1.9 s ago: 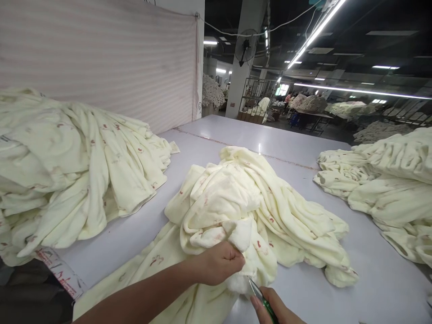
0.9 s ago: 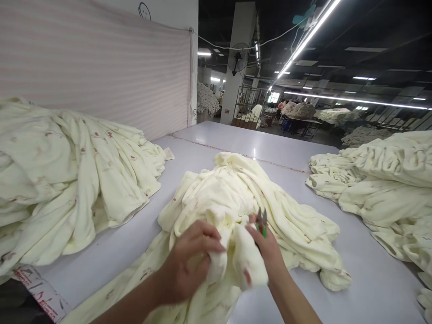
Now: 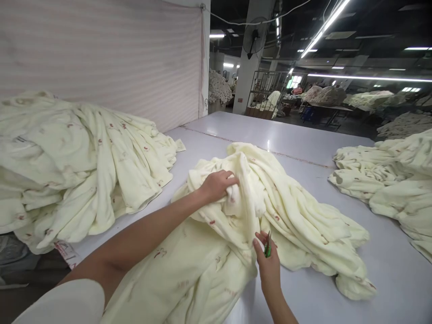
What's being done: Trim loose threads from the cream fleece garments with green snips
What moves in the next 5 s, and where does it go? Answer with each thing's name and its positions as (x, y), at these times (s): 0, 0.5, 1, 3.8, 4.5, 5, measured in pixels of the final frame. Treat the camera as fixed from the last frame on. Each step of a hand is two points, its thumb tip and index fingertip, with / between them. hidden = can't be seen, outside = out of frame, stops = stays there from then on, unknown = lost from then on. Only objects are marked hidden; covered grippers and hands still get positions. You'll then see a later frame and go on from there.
green thread snips: (247, 194) (238, 188) (225, 174) outside outside outside
cream fleece garment: (213, 229) (206, 227) (205, 232) (247, 236) (258, 248) (258, 261)
left hand: (225, 187)/(236, 184) (214, 188)/(227, 176) (176, 257)/(180, 243) (242, 205)/(245, 189) (207, 277)/(214, 257) outside

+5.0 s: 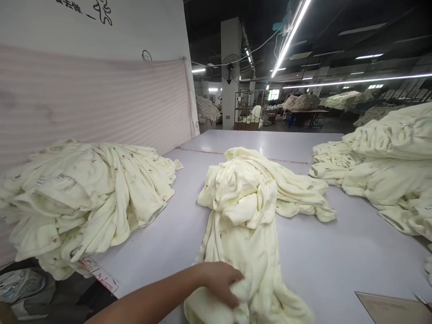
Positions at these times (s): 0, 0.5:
green thread snips: (292, 291) (316, 303)
left hand: (239, 304)/(246, 284) (221, 259)/(227, 264)

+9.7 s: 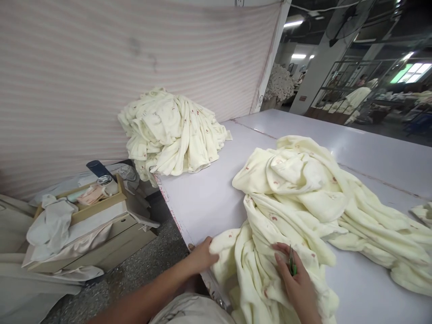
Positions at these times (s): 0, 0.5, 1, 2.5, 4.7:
green thread snips: (292, 263) (303, 263) (310, 272) (258, 265) hidden
cream fleece garment: (280, 232) (278, 234) (284, 237) (284, 227) (289, 240)
left hand: (219, 253)/(220, 239) (239, 286)/(225, 266) outside/(301, 311) (254, 275)/(255, 275) (252, 273)/(249, 264)
right hand: (278, 254)/(279, 247) (288, 255)/(287, 247) (282, 262)/(279, 249) (249, 259)/(246, 254) unknown

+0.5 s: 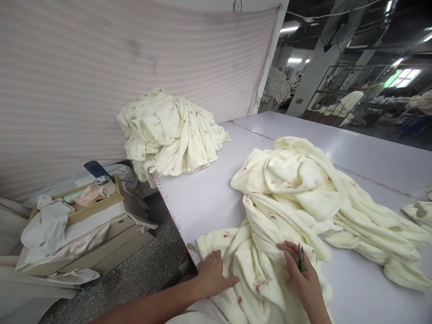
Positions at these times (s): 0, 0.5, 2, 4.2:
green thread snips: (301, 260) (307, 267) (257, 262) hidden
cream fleece garment: (277, 232) (282, 234) (282, 226) (287, 237)
left hand: (239, 283)/(225, 265) outside/(299, 306) (253, 273)/(254, 273) (252, 268)/(248, 261)
right hand: (286, 252)/(285, 245) (281, 258)/(277, 246) (248, 256)/(245, 253) unknown

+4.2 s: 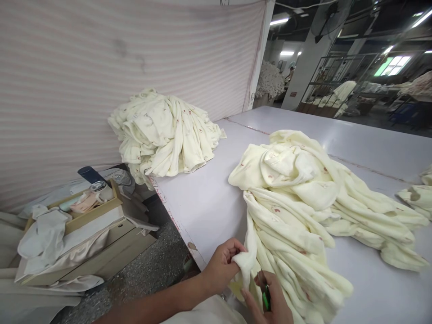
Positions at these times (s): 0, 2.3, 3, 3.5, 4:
green thread snips: hidden (289, 280) (277, 276) (271, 311) (259, 282)
left hand: (250, 263)/(247, 256) (271, 313)/(262, 316) (259, 283)/(258, 275) (252, 270)/(250, 271) (254, 272)/(249, 272)

